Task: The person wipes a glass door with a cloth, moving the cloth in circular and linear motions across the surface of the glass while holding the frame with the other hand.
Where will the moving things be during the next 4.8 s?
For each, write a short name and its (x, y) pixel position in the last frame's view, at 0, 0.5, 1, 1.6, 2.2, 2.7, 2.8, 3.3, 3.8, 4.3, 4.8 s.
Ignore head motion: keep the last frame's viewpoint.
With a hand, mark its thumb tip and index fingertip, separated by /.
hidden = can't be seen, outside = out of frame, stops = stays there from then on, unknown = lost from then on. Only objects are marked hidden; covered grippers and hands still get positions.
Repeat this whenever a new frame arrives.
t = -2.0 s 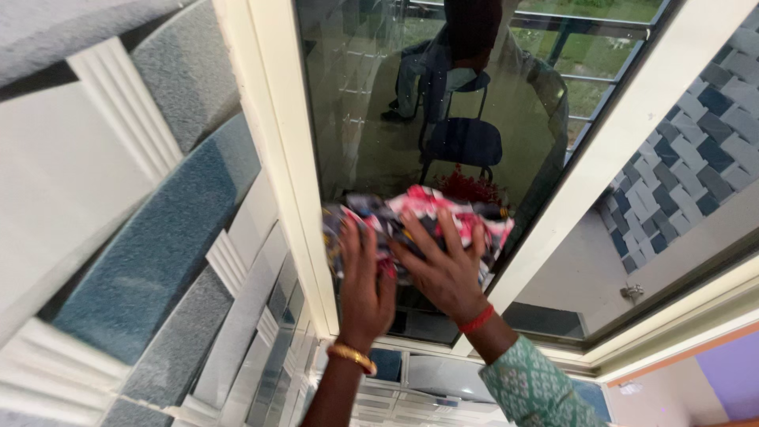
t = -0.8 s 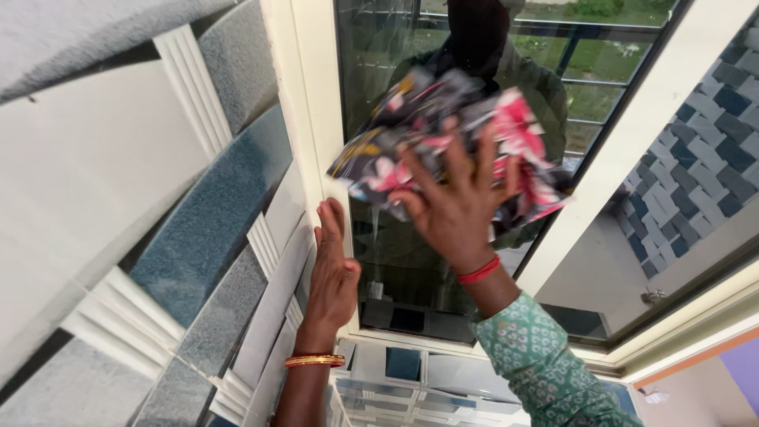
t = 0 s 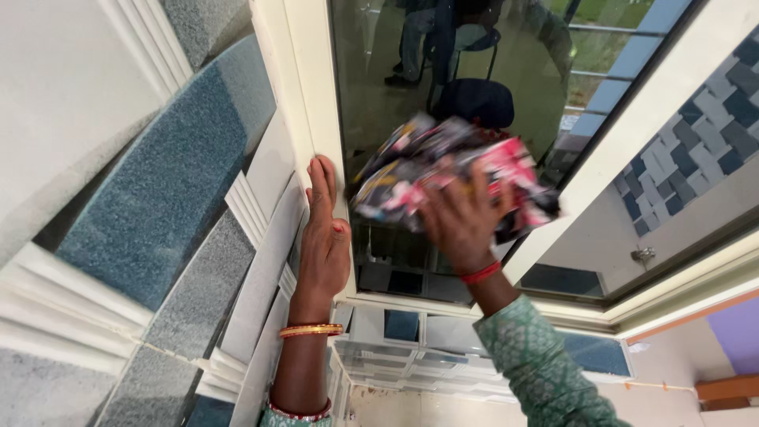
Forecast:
dark floral cloth: (457, 180) (483, 209) (454, 230) (469, 243) (468, 202) (423, 188) (416, 215) (423, 248) (413, 265) (425, 264) (435, 284)
right hand: (420, 204)/(426, 184) (454, 222)/(454, 222) (429, 245)/(434, 238) (442, 253)/(444, 246) (438, 213)/(444, 202) (394, 205)/(378, 193) (391, 230)/(378, 219) (400, 263)/(391, 251) (391, 285)/(377, 273) (410, 275)/(395, 269) (427, 299)/(421, 293)

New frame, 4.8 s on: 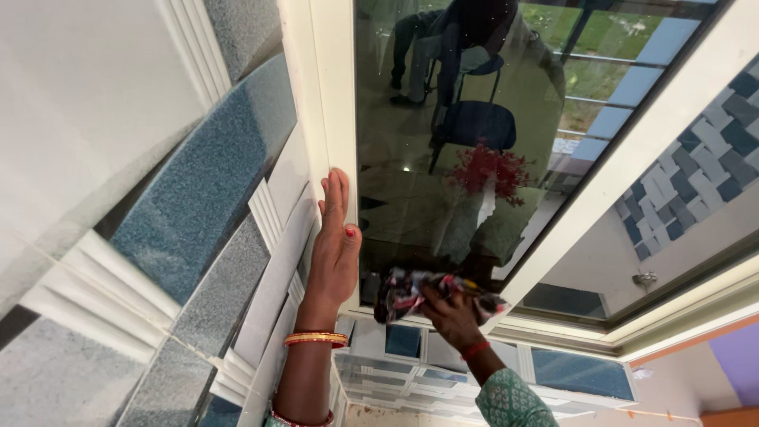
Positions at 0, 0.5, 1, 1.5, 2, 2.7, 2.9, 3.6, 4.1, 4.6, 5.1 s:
dark floral cloth: (439, 297) (485, 232) (461, 284) (487, 227) (471, 206) (418, 226) (413, 274) (442, 275) (682, 337) (606, 265) (696, 214)
left hand: (353, 230)/(331, 173) (355, 228)/(330, 173) (357, 230)/(330, 173) (354, 233)/(330, 174) (349, 234)/(329, 173) (347, 237)/(325, 178) (352, 238)/(327, 177) (364, 235)/(326, 181) (397, 215)/(340, 183) (489, 209)/(464, 171) (482, 202)/(458, 164)
right hand: (431, 312)/(424, 306) (474, 251)/(473, 245) (444, 298)/(449, 284) (472, 237)/(476, 209) (429, 209)/(450, 178) (388, 251)/(384, 244) (388, 296)/(379, 281) (425, 294)/(419, 281) (673, 350)/(686, 339) (572, 267)/(589, 248) (662, 212)/(675, 190)

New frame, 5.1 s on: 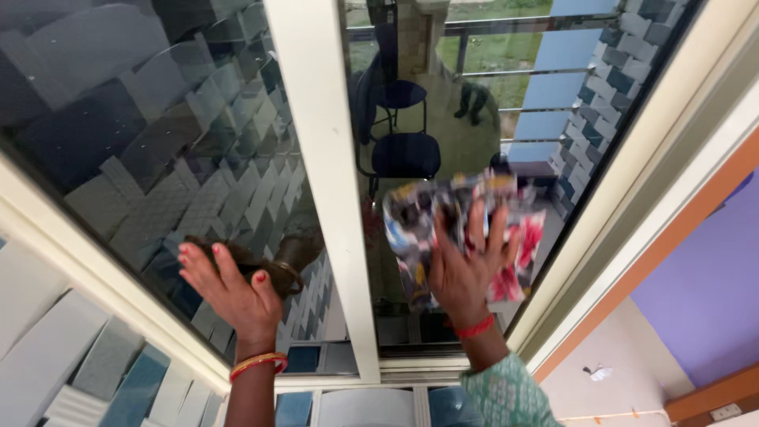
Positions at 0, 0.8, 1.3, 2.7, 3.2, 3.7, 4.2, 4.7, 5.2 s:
dark floral cloth: (465, 235) (517, 149) (424, 276) (438, 319) (459, 286) (499, 233) (455, 242) (474, 147) (427, 276)
left hand: (256, 267)/(215, 238) (262, 258)/(220, 231) (256, 261)/(214, 236) (367, 304)/(344, 303) (366, 304)/(343, 304) stops
right hand: (439, 238)/(440, 216) (494, 163)/(483, 124) (397, 289)/(406, 300) (418, 336)/(419, 338) (436, 303)/(431, 301) (465, 252)/(464, 242) (426, 262)/(440, 266) (438, 163)/(427, 165) (407, 291)/(403, 289)

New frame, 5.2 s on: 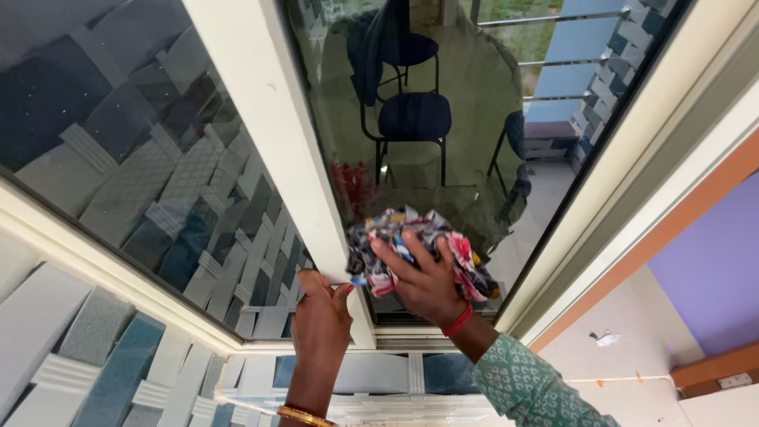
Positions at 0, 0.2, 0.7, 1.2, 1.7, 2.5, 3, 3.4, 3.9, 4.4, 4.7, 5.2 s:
dark floral cloth: (417, 253) (417, 274) (482, 252) (506, 222) (497, 123) (416, 207) (421, 286) (445, 254) (425, 265) (439, 304) (489, 244) (481, 286)
right hand: (394, 268)/(391, 266) (397, 292)/(395, 289) (442, 259)/(447, 246) (478, 239)/(472, 221) (459, 151)/(449, 136) (384, 228)/(382, 212) (413, 296)/(417, 295) (426, 271)/(422, 248) (414, 281)/(423, 287) (424, 322)/(408, 305) (464, 268)/(474, 236) (464, 291)/(469, 274)

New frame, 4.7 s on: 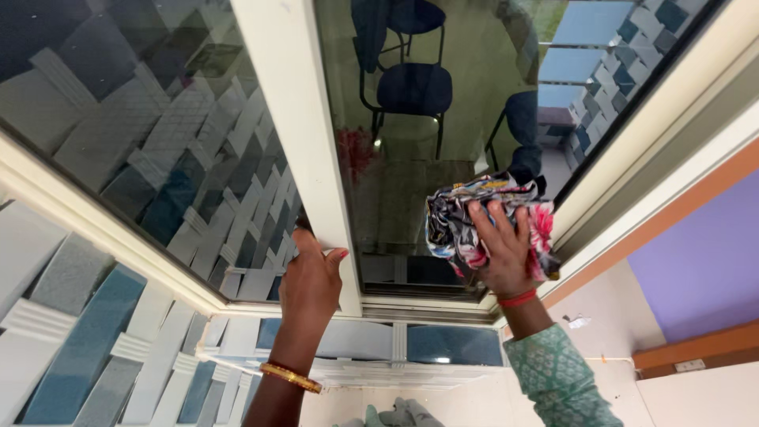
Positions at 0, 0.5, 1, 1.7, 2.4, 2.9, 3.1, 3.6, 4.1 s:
dark floral cloth: (491, 228) (476, 270) (491, 252) (548, 124) (448, 86) (405, 261) (415, 272) (420, 268) (421, 220)
right hand: (463, 250)/(477, 218) (459, 274)/(465, 257) (463, 254)/(470, 234) (510, 135)/(497, 100) (395, 95)/(386, 95) (389, 271)/(391, 270) (403, 282)/(401, 279) (403, 286)/(388, 268) (401, 243)/(398, 229)

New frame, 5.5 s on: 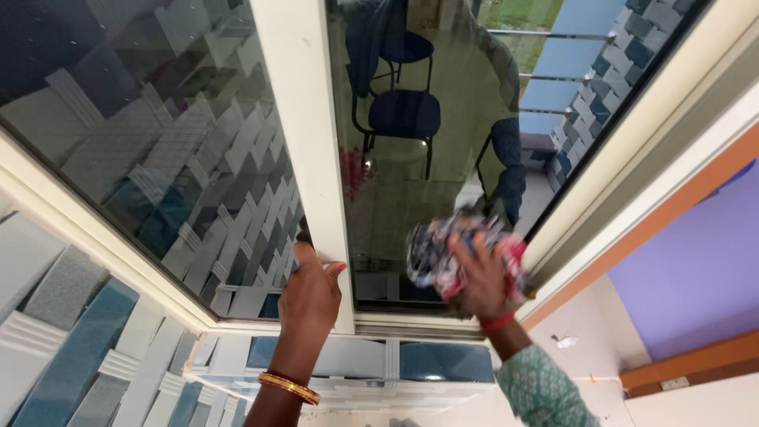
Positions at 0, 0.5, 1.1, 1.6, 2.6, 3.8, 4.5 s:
dark floral cloth: (466, 257) (497, 246) (509, 198) (430, 227) (400, 274) (438, 297) (435, 281)
right hand: (458, 268)/(452, 242) (472, 249)/(479, 227) (484, 209)/(475, 183) (416, 240)/(415, 241) (387, 285)/(385, 282) (432, 312)/(427, 305) (422, 288)/(400, 286)

